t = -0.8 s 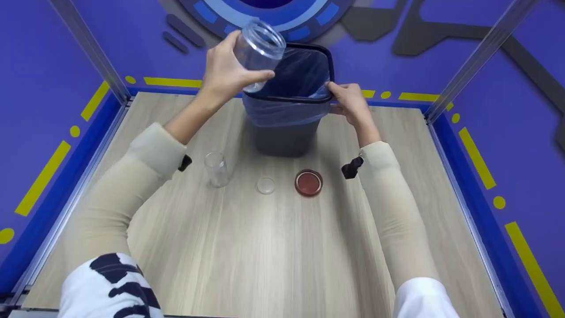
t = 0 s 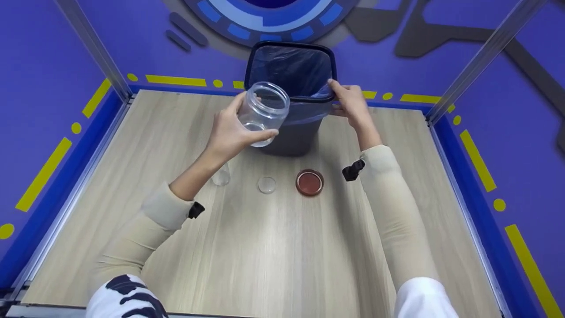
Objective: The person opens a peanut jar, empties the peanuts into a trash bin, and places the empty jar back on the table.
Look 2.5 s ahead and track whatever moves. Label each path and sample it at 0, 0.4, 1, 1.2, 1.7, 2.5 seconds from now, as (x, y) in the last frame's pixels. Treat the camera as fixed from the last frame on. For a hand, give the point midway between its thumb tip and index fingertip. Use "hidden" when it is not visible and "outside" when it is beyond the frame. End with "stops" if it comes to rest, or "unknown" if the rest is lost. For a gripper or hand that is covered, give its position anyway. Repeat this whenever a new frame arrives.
large clear plastic jar: (263, 113) (267, 130) (271, 152) (277, 163) (282, 172) (291, 164)
left hand: (269, 115) (274, 133) (276, 159) (281, 169) (286, 178) (294, 172)
right hand: (331, 93) (336, 92) (336, 124) (329, 139) (320, 156) (316, 171)

